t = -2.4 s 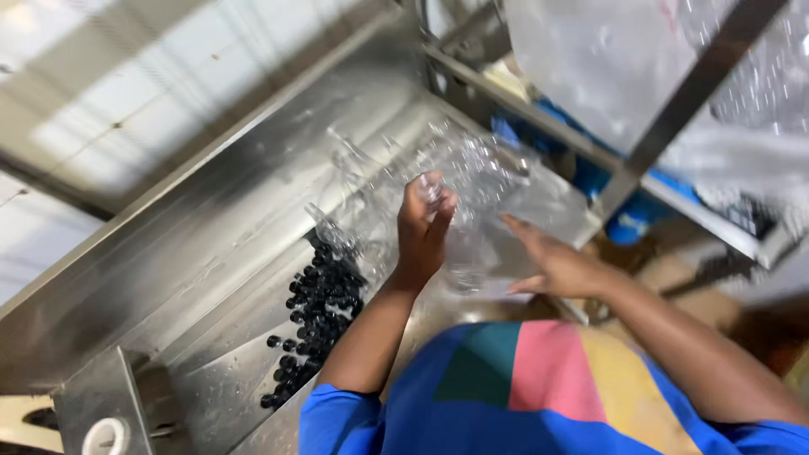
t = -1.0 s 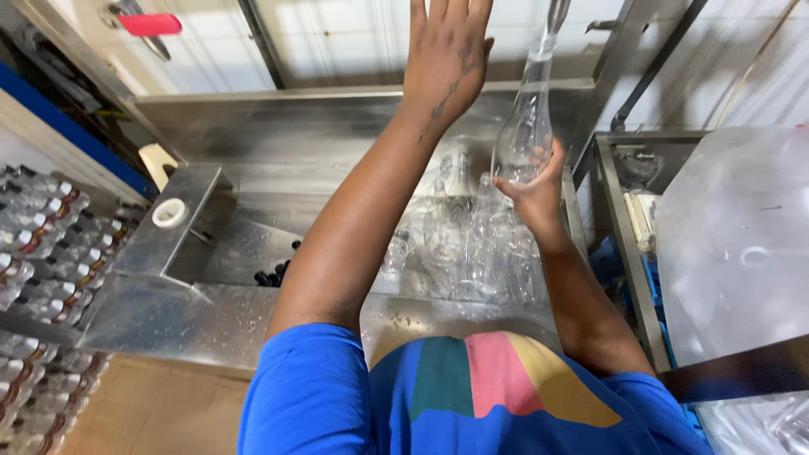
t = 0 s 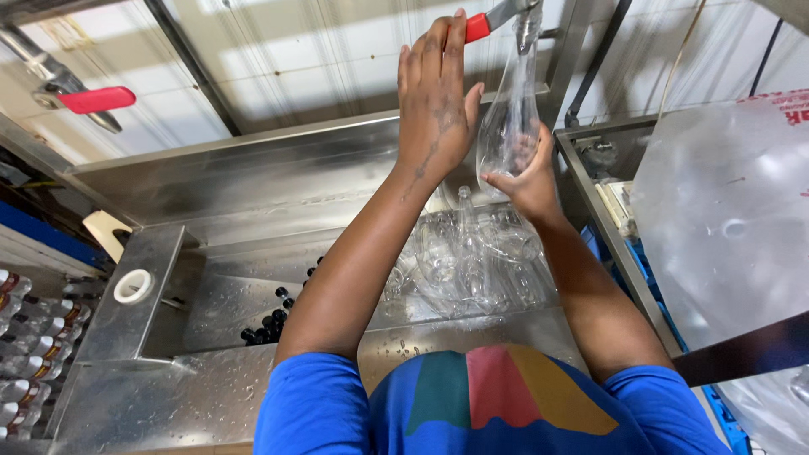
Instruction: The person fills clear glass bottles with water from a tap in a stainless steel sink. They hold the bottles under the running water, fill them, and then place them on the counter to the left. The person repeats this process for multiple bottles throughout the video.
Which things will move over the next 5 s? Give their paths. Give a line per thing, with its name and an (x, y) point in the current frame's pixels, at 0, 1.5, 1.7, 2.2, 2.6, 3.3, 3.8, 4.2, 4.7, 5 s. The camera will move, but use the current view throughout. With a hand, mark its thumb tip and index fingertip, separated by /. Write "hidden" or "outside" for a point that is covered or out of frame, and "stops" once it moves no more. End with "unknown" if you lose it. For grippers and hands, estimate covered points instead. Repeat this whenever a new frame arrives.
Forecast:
clear glass bottle: (509, 126) (506, 144) (507, 138) (504, 143) (499, 138) (502, 138) (500, 142) (501, 141) stops
clear glass bottle: hidden (426, 249) (422, 211) (428, 92) (404, 149) (450, 55) (443, 62) (445, 58) (408, 97) (402, 177)
red tap lever: (478, 27) (458, 39) stops
left hand: (477, 84)/(460, 14) (444, 254)/(436, 264) (436, 255)/(409, 241) (464, 171)/(393, 109) (452, 226)/(385, 167) (486, 145)/(420, 60) (478, 140)/(402, 44) (478, 126)/(408, 37) (450, 184)/(380, 107) (439, 247)/(392, 194)
right hand: (481, 176)/(538, 120) (489, 191)/(516, 141) (492, 186)/(518, 139) (486, 188)/(513, 141) (482, 187)/(510, 138) (486, 182)/(508, 141) (487, 183)/(508, 142) (488, 182)/(510, 139) (482, 189)/(511, 146) (478, 188)/(508, 148)

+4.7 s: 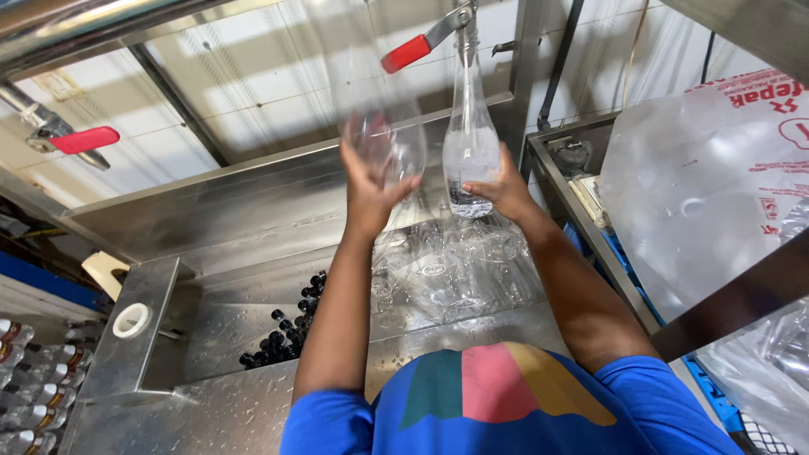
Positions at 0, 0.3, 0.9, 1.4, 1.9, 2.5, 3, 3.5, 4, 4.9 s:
clear glass bottle: (470, 145) (470, 140) (467, 143) (468, 141) (468, 140) (492, 139) (521, 138) (499, 140) (534, 126) (521, 134)
clear glass bottle: (375, 111) (383, 188) (423, 187) (422, 178) (423, 179) (432, 147) (449, 143) (433, 148) (467, 136) (487, 141)
left hand: (423, 187)/(352, 122) (424, 251)/(376, 205) (444, 246)/(403, 200) (444, 230)/(405, 190) (451, 226)/(401, 181) (453, 200)/(408, 158) (465, 193)/(423, 146) (447, 202)/(405, 156) (484, 185)/(440, 137) (487, 163)/(463, 132)
right hand: (459, 192)/(483, 150) (456, 191)/(481, 152) (462, 190)/(485, 151) (457, 188)/(481, 149) (459, 193)/(478, 148) (481, 196)/(518, 139) (508, 193)/(547, 137) (487, 195)/(524, 137) (516, 177)/(561, 137) (520, 149)/(519, 148)

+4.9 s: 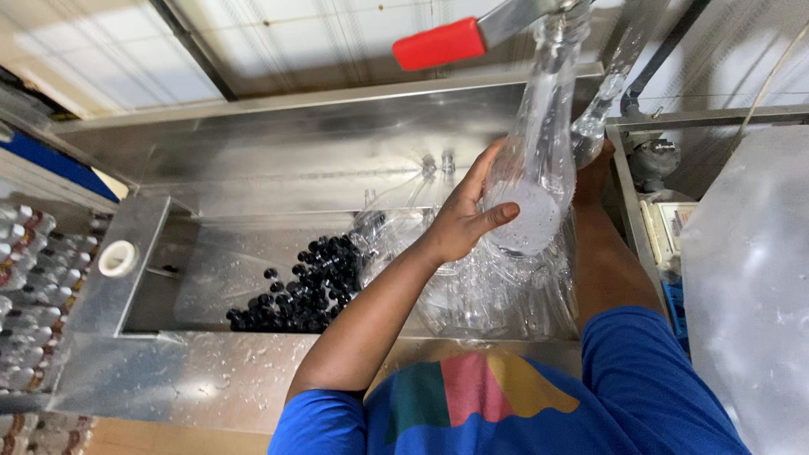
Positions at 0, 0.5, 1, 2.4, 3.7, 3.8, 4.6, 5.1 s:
clear glass bottle: (533, 164) (538, 171) (527, 156) (527, 166) (526, 155) (523, 149) (523, 142) (520, 130)
clear glass bottle: hidden (563, 292) (628, 231) (275, 325) (323, 264) (350, 240) (447, 206) (440, 198)
left hand: (523, 203)/(504, 137) (524, 204)/(510, 134) (488, 180)/(498, 125) (276, 295)/(267, 289) (365, 305)/(306, 264) (390, 289)/(331, 241) (467, 278)/(415, 215) (461, 267)/(406, 206)
right hand: (581, 141)/(580, 136) (549, 273)/(585, 252) (566, 281)/(648, 235) (516, 200)/(546, 140) (497, 206)/(538, 131) stops

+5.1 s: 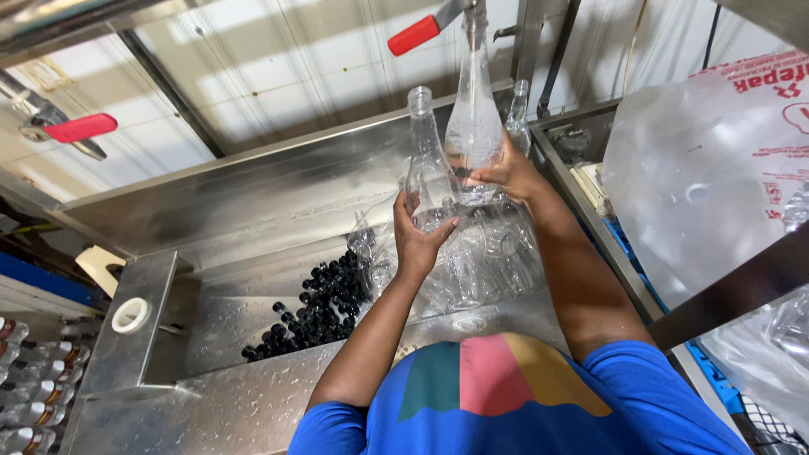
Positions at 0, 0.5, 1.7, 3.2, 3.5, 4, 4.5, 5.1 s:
clear glass bottle: (474, 124) (473, 124) (516, 146) (504, 141) (489, 138) (491, 132) hidden hidden
clear glass bottle: (430, 174) (430, 168) (453, 137) (488, 118) (481, 120) (481, 122) (478, 128) (473, 138)
clear glass bottle: hidden hidden hidden hidden hidden hidden (496, 261) (552, 162)
left hand: (459, 222)/(405, 190) (456, 214)/(402, 176) (469, 185)/(422, 146) (519, 156)/(469, 114) (510, 152)/(461, 110) (506, 152)/(462, 111) (501, 155)/(455, 116) (477, 149)/(457, 119)
right hand: (472, 178)/(490, 122) (473, 179)/(492, 115) (502, 196)/(541, 133) (488, 157)/(512, 133) (474, 153)/(489, 122) (456, 197)/(455, 167) (466, 255)/(468, 234) (542, 206)/(587, 156)

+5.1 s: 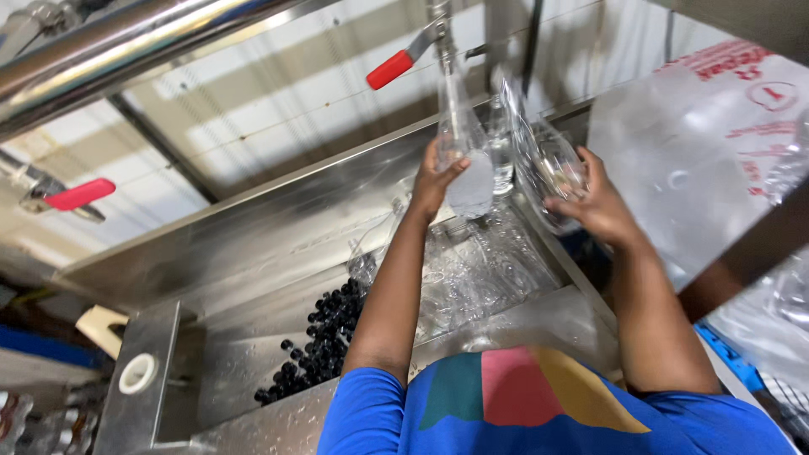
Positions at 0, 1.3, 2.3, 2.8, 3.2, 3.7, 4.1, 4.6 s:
clear glass bottle: (464, 149) (455, 154) (453, 153) (451, 150) (452, 150) (453, 152) (457, 155) (452, 162)
clear glass bottle: (544, 162) (515, 144) (512, 141) (509, 142) (510, 141) (516, 142) (519, 142) (505, 135)
left hand: (470, 159)/(446, 134) (470, 156)/(443, 136) (464, 161)/(438, 139) (459, 163)/(435, 142) (459, 167)/(435, 144) (462, 157)/(442, 144) (478, 134)/(451, 128) (472, 141)/(444, 130)
right hand: (541, 205)/(576, 151) (502, 201)/(528, 131) (503, 204)/(524, 135) (502, 204)/(521, 134) (501, 202)/(524, 131) (506, 201)/(528, 133) (504, 202)/(528, 135) (504, 186)/(535, 126)

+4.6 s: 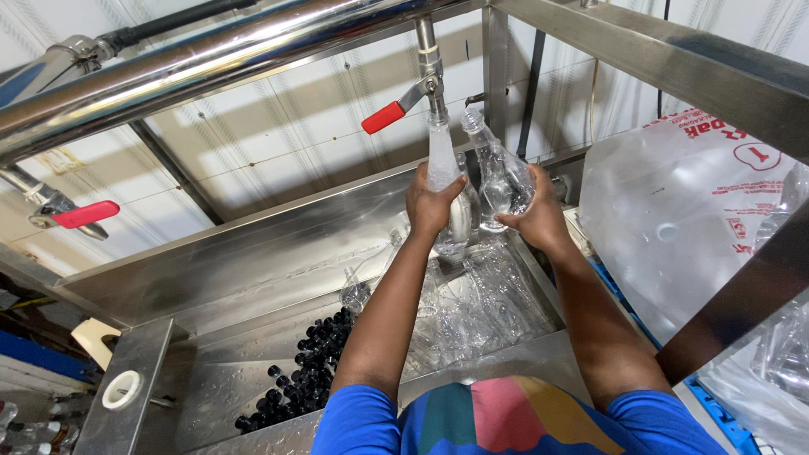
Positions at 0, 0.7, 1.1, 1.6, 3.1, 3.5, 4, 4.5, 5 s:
clear glass bottle: (447, 196) (418, 187) (434, 178) (420, 201) (426, 205) hidden hidden hidden hidden
clear glass bottle: (499, 174) (478, 175) (499, 175) (459, 182) (455, 191) (445, 186) (447, 193) stops
clear glass bottle: hidden hidden hidden hidden (400, 215) (480, 231) (487, 235) (505, 189) (506, 192)
left hand: (467, 178)/(442, 166) (431, 192)/(401, 174) (447, 192)/(423, 169) (434, 195)/(410, 183) (422, 244)/(397, 214) (484, 198)/(462, 170) (466, 149)/(436, 141) (469, 154)/(463, 150) (470, 151)/(449, 141)
right hand: (496, 222)/(529, 168) (474, 228)/(504, 174) (495, 227)/(526, 173) (446, 224)/(475, 172) (456, 239)/(467, 193) (521, 245)/(473, 196) (500, 259)/(484, 202) (489, 232)/(524, 171) (489, 248)/(528, 174)

